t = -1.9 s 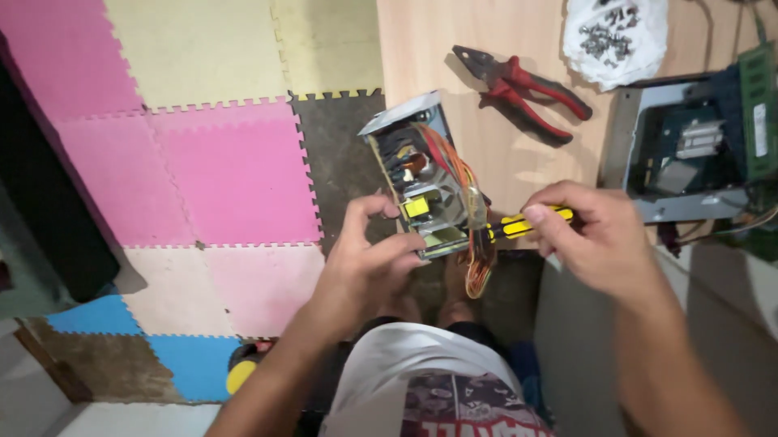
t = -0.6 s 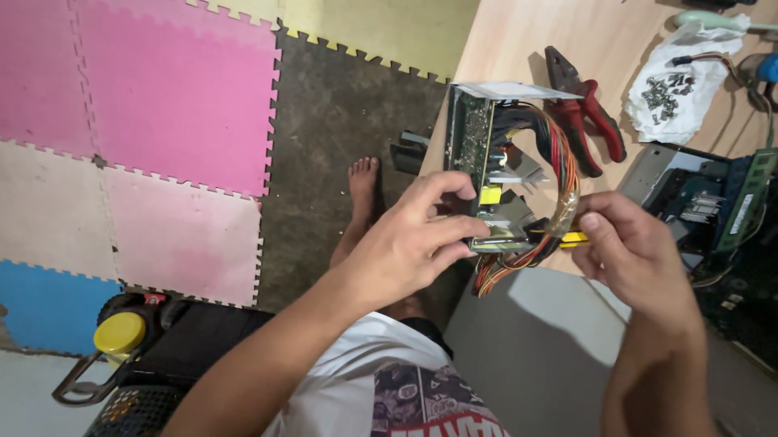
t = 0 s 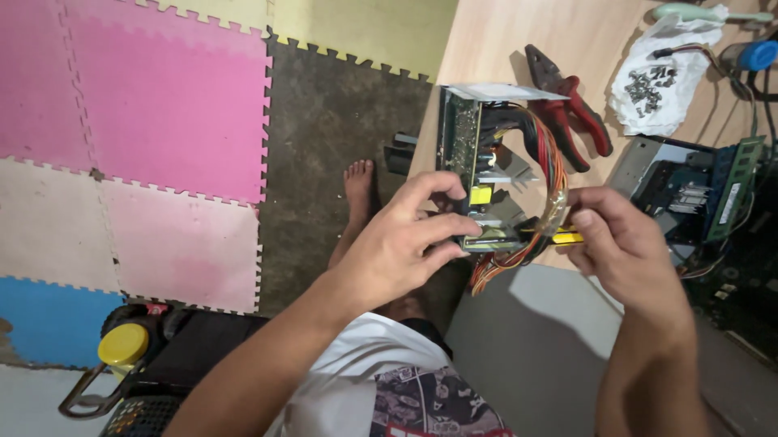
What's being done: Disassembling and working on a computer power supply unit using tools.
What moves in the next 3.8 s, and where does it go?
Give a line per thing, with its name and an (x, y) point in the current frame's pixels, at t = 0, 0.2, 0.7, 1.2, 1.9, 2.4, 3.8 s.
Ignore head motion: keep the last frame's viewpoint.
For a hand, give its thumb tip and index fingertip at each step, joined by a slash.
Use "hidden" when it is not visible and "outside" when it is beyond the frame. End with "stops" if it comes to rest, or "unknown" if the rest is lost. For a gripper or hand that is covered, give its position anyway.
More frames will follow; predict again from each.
open power supply unit with wires: (498, 176) (497, 176) (502, 172) (484, 149) (493, 148) (501, 161) (499, 166)
left hand: (460, 256)/(473, 233) (459, 255)/(472, 233) (461, 254)/(475, 231) (442, 236)/(442, 224) (437, 232)/(438, 228) (450, 240)/(449, 231) (458, 246)/(465, 209)
right hand: (580, 217)/(570, 200) (573, 234)/(570, 215) (580, 228)/(568, 224) (571, 246)/(575, 223) (559, 243)/(561, 225) (575, 245)/(573, 218) (576, 248)/(581, 219)

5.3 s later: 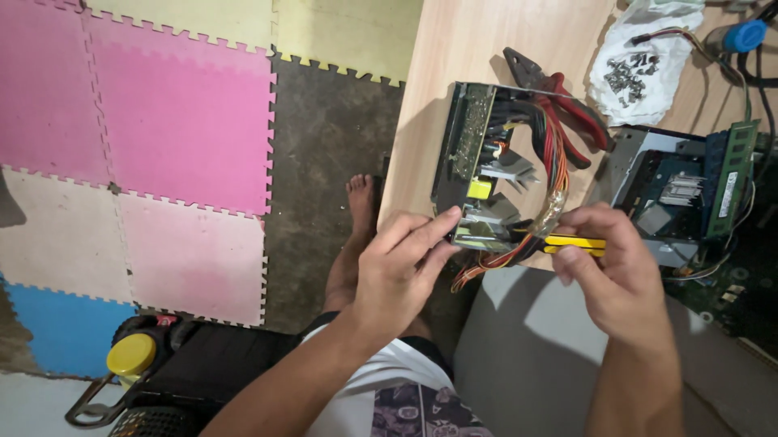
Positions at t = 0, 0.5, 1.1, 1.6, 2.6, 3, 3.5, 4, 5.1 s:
open power supply unit with wires: (501, 172) (512, 178) (528, 149) (547, 126) (630, 79) stops
yellow and black screwdriver: (557, 243) (684, 312) (686, 158) (626, 93) (606, 130) (627, 123) (642, 125) (636, 127) (641, 116)
left hand: (456, 247)/(456, 208) (466, 253)/(459, 207) (530, 76)/(514, 55) (523, 73)/(516, 59) (675, 33)/(693, 18) (658, 45)/(712, 0) (670, 62)/(677, 62) (698, 15)/outside outside
right hand: (566, 251)/(572, 220) (690, 318)/(742, 286) (654, 157)/(664, 127) (591, 85)/(595, 60) (594, 113)/(620, 91) (618, 114)/(646, 79) (633, 106)/(676, 82) (630, 110)/(665, 84) (632, 109)/(669, 63)

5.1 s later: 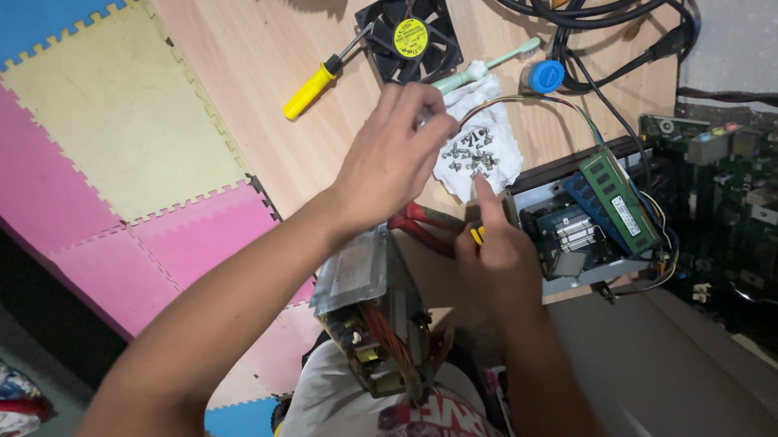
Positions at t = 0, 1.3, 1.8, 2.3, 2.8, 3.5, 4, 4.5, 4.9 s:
yellow and black screwdriver: (478, 234) (468, 254) (466, 251) (468, 250) (466, 250) (466, 253) (467, 258) stops
left hand: (437, 146)/(450, 131) (437, 143)/(454, 122) (449, 151)/(448, 136) (452, 159)/(460, 141) (450, 196)/(456, 187) (440, 158)/(452, 142) (434, 160)/(436, 148) (438, 155)/(439, 143) (440, 158)/(436, 146)
right hand: (469, 229)/(481, 175) (455, 240)/(460, 214) (453, 234)/(458, 214) (453, 234)/(459, 214) (451, 236)/(458, 214) (450, 236)/(457, 216) (452, 241)/(458, 224) stops

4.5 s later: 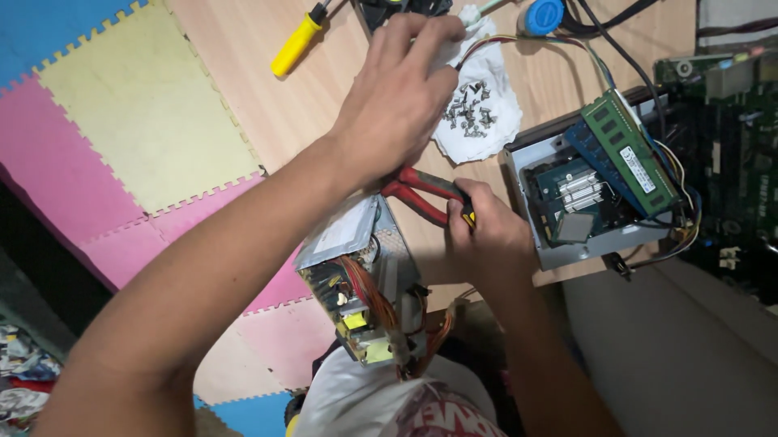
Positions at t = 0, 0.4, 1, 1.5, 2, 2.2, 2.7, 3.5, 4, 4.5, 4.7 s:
yellow and black screwdriver: (469, 217) (472, 217) (470, 219) (471, 217) (474, 217) (471, 221) (466, 221) (474, 376) (431, 368) (412, 295) (408, 275)
small metal screw: hidden hidden hidden hidden hidden hidden hidden (358, 372) (339, 345) (323, 309) (310, 303)
left hand: (435, 102)/(435, 88) (437, 105)/(432, 92) (430, 106)/(443, 86) (433, 123)/(436, 112) (434, 129)/(442, 109) (433, 130)/(440, 115) (410, 107)/(403, 97) (322, 369)/(334, 368) (328, 349)/(333, 342) (313, 313)/(315, 304) (299, 311)/(298, 299)
right hand: (453, 201)/(461, 181) (454, 201)/(463, 182) (453, 201)/(460, 184) (453, 200)/(461, 181) (453, 202)/(464, 184) (454, 204)/(464, 188) (448, 208)/(457, 192) (559, 428)/(536, 375) (480, 393)/(480, 361) (427, 300)/(423, 279) (422, 276)/(418, 257)

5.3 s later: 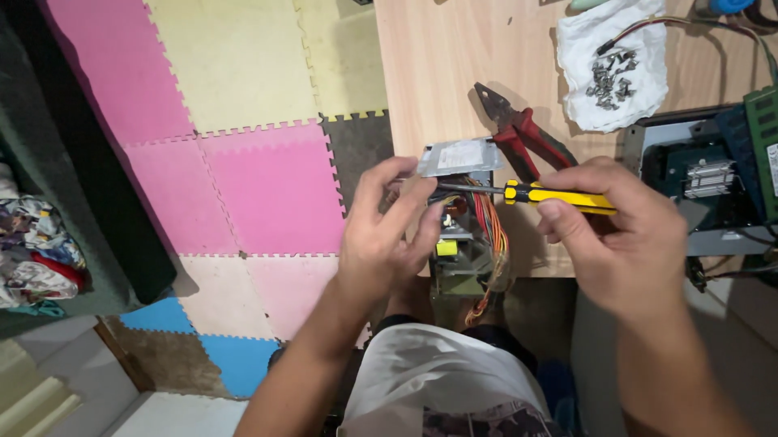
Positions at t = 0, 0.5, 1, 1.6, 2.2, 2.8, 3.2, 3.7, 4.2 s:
yellow and black screwdriver: (530, 194) (526, 200) (526, 187) (534, 177) (532, 176) (525, 183) (524, 183) (519, 186) (518, 182)
left hand: (438, 207)/(431, 182) (430, 200)/(429, 185) (429, 208)/(414, 185) (432, 207)/(417, 185) (419, 202)/(405, 184) (426, 202)/(413, 184) (424, 205)/(408, 182) stops
right hand: (546, 201)/(548, 181) (541, 208)/(543, 189) (544, 192)/(542, 171) (554, 159)/(552, 157) (551, 172)/(557, 162) (556, 164)/(555, 145) (550, 174)/(550, 146) (548, 167)/(550, 140) (544, 176)/(553, 135)

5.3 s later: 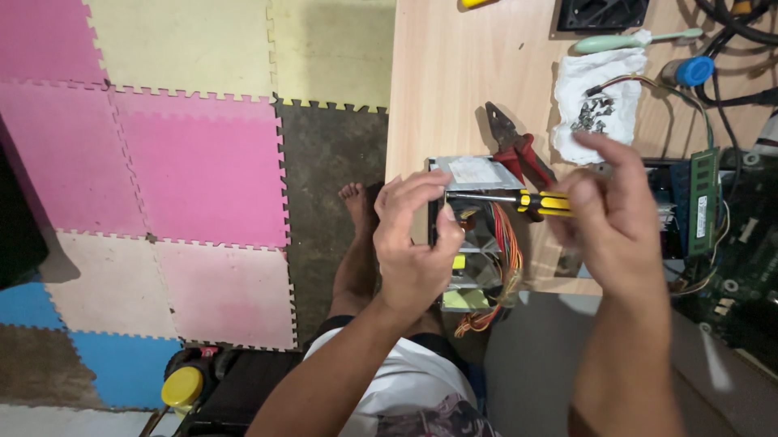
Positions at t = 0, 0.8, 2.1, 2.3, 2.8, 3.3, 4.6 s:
open power supply unit with wires: (474, 235) (472, 234) (455, 233) (449, 243) (445, 222) (451, 212) (453, 218)
yellow and black screwdriver: (537, 202) (536, 196) (647, 278) (553, 230) hidden hidden (533, 263)
left hand: (448, 213)/(438, 190) (448, 216)/(436, 191) (422, 215)/(410, 171) (390, 213)/(396, 183) (383, 179)/(392, 169) (388, 186)/(397, 165) (414, 301)/(428, 281)
right hand: (574, 187)/(584, 145) (562, 187)/(577, 147) (672, 236)/(675, 209) (537, 224)/(532, 214) (509, 199)/(523, 206) (510, 192)/(522, 189) (505, 247)/(529, 212)

